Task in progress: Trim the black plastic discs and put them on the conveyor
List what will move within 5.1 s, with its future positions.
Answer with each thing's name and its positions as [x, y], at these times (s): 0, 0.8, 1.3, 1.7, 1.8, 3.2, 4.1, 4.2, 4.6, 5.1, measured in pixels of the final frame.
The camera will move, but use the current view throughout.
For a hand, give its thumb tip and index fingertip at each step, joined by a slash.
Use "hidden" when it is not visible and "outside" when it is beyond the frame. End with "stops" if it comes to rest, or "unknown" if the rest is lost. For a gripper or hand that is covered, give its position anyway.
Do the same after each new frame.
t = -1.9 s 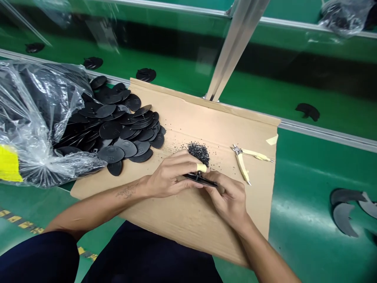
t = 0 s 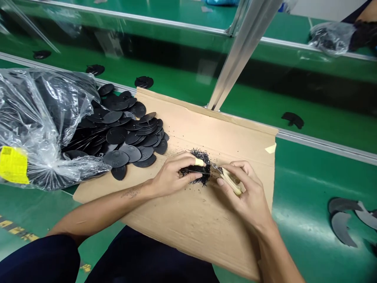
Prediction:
yellow-handled cutters: [227, 178] [220, 182] [219, 178] [224, 179] [226, 184] [221, 181] [226, 177] [232, 166] [243, 164] [243, 164]
black plastic disc: [196, 171] [197, 176] [196, 176] [198, 174] [199, 176] [200, 179] [202, 181] [201, 176] [204, 179] [193, 166]
left hand: [202, 173]/[206, 165] [205, 180]/[208, 172] [201, 173]/[206, 170] [204, 179]/[203, 173] [204, 180]/[204, 176] [202, 180]/[209, 173] [201, 178]/[209, 173] [200, 174]/[207, 169] [208, 181]/[210, 175] [193, 159]/[195, 160]
right hand: [221, 174]/[218, 162] [218, 179]/[217, 170] [218, 175]/[219, 167] [218, 177]/[220, 169] [219, 178]/[218, 173] [222, 175]/[218, 170] [227, 169]/[223, 163] [227, 166]/[231, 158] [220, 182]/[218, 171] [230, 179]/[221, 169]

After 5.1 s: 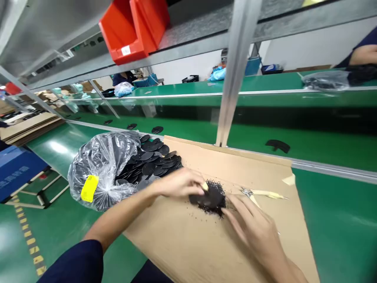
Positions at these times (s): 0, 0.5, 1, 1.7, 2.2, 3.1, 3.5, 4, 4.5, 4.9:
black plastic disc: [204, 198] [196, 137] [181, 137] stops
black plastic disc: hidden hidden hidden hidden hidden [208, 199] [206, 202] [209, 203] [213, 206] [208, 211]
curved black plastic piece: [277, 145] [277, 145] [277, 145] [258, 157] [238, 199] [226, 203] [220, 204] [222, 205] [225, 208] hidden
left hand: [201, 188]/[202, 190] [200, 135]/[198, 130] [221, 164]/[219, 163] [256, 153]/[260, 153] [181, 161]/[177, 161] [203, 195]/[208, 196] [205, 200]/[208, 188] [207, 201]/[210, 188] [210, 204]/[211, 196] [210, 214]/[211, 204]
right hand: [231, 203]/[223, 195] [238, 204]/[228, 201] [227, 208]/[226, 211] [247, 204]/[246, 190] [236, 198]/[233, 189] [217, 201]/[218, 202] [209, 203]/[215, 207] [210, 204]/[216, 206] [214, 205]/[219, 212] [213, 211]/[210, 211]

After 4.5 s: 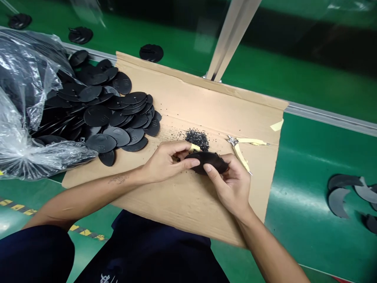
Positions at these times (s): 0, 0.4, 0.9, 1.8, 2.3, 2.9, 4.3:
yellow-handled cutters: [242, 148] [242, 148] [242, 148] [242, 148] [236, 146] [219, 169] [218, 165]
black plastic disc: [204, 162] [197, 169] [197, 177] [191, 168] [187, 163] [188, 164] [187, 157]
left hand: [200, 161]/[202, 150] [200, 175]/[201, 161] [199, 178]/[199, 170] [197, 171]/[204, 161] [190, 158]/[202, 153] [196, 171]/[195, 159] [195, 162]/[197, 151]
right hand: [205, 162]/[210, 167] [202, 168]/[198, 169] [200, 171]/[203, 184] [202, 171]/[202, 162] [230, 149]/[235, 137] [209, 169]/[208, 156] [211, 161]/[212, 152]

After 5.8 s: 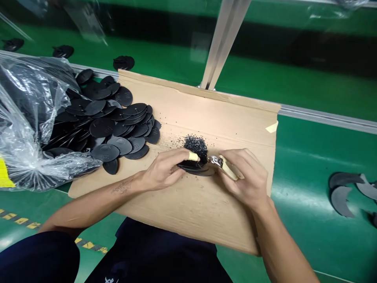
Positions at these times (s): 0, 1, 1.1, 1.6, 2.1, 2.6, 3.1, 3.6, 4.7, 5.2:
yellow-handled cutters: [226, 167] [216, 172] [216, 173] [215, 172] [217, 170] [216, 167] [226, 151] [230, 146] [237, 155] [237, 155]
black plastic disc: [193, 166] [196, 173] [196, 174] [196, 172] [195, 172] [195, 167] [182, 149] [177, 10] [173, 71] [173, 71]
curved black plastic piece: hidden hidden hidden hidden hidden hidden hidden hidden [340, 31] [291, 61]
left hand: [183, 164]/[200, 160] [186, 167]/[199, 165] [186, 167]/[200, 165] [191, 169]/[200, 165] [188, 169]/[198, 165] [186, 165]/[197, 159] [168, 132]/[188, 144] [174, 35]/[177, 32] [188, 163]/[199, 163] [179, 152]/[190, 154]
right hand: [218, 162]/[215, 156] [212, 166]/[208, 160] [213, 164]/[209, 160] [216, 163]/[211, 162] [216, 162]/[210, 160] [219, 158]/[213, 156] [222, 149]/[226, 143] [225, 149]/[227, 141] [248, 145]/[241, 140] [278, 60]/[290, 53]

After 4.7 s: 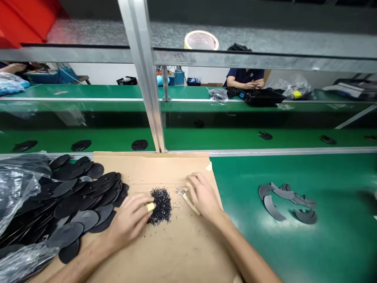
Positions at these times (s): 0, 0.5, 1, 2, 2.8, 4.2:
curved black plastic piece: [199, 123] [199, 128] [194, 120] [119, 204] [119, 205] [126, 205]
left hand: [145, 210]/[154, 207] [137, 203]/[147, 202] [138, 201]/[146, 200] [136, 201]/[138, 201] [138, 209]/[143, 193] [108, 181]/[117, 176]
right hand: [190, 181]/[186, 179] [195, 127]/[199, 123] [190, 114]/[193, 119] [150, 203]/[149, 204] [143, 208]/[149, 203] [146, 203]/[158, 205]

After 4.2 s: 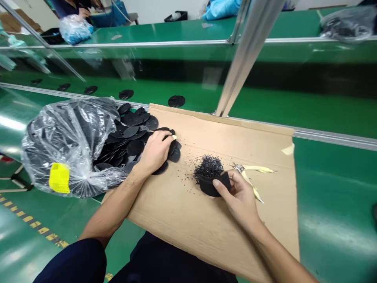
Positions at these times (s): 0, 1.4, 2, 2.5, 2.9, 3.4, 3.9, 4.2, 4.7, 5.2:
yellow-handled cutters: [249, 175] [249, 175] [249, 175] [249, 175] [249, 175] [249, 175] [249, 175] [249, 175] [241, 170] [224, 186]
black plastic disc: [171, 146] [205, 187] [207, 189] [204, 189] [202, 192] [203, 193] [201, 192] [201, 187] [195, 172] [203, 180]
left hand: [169, 142]/[175, 139] [201, 181]/[206, 170] [202, 183]/[212, 171] [205, 187]/[207, 168] [206, 197]/[210, 183] [204, 194]/[212, 185] [207, 202]/[213, 186] [204, 190]/[206, 182] [199, 169]/[197, 163] [203, 185]/[207, 176]
right hand: [214, 179]/[221, 183] [207, 187]/[207, 187] [206, 185]/[210, 192] [208, 187]/[207, 192] [209, 192]/[202, 192] [210, 192]/[201, 192] [209, 193]/[200, 190] [208, 190]/[202, 182] [240, 175]/[242, 164] [221, 189]/[218, 174]

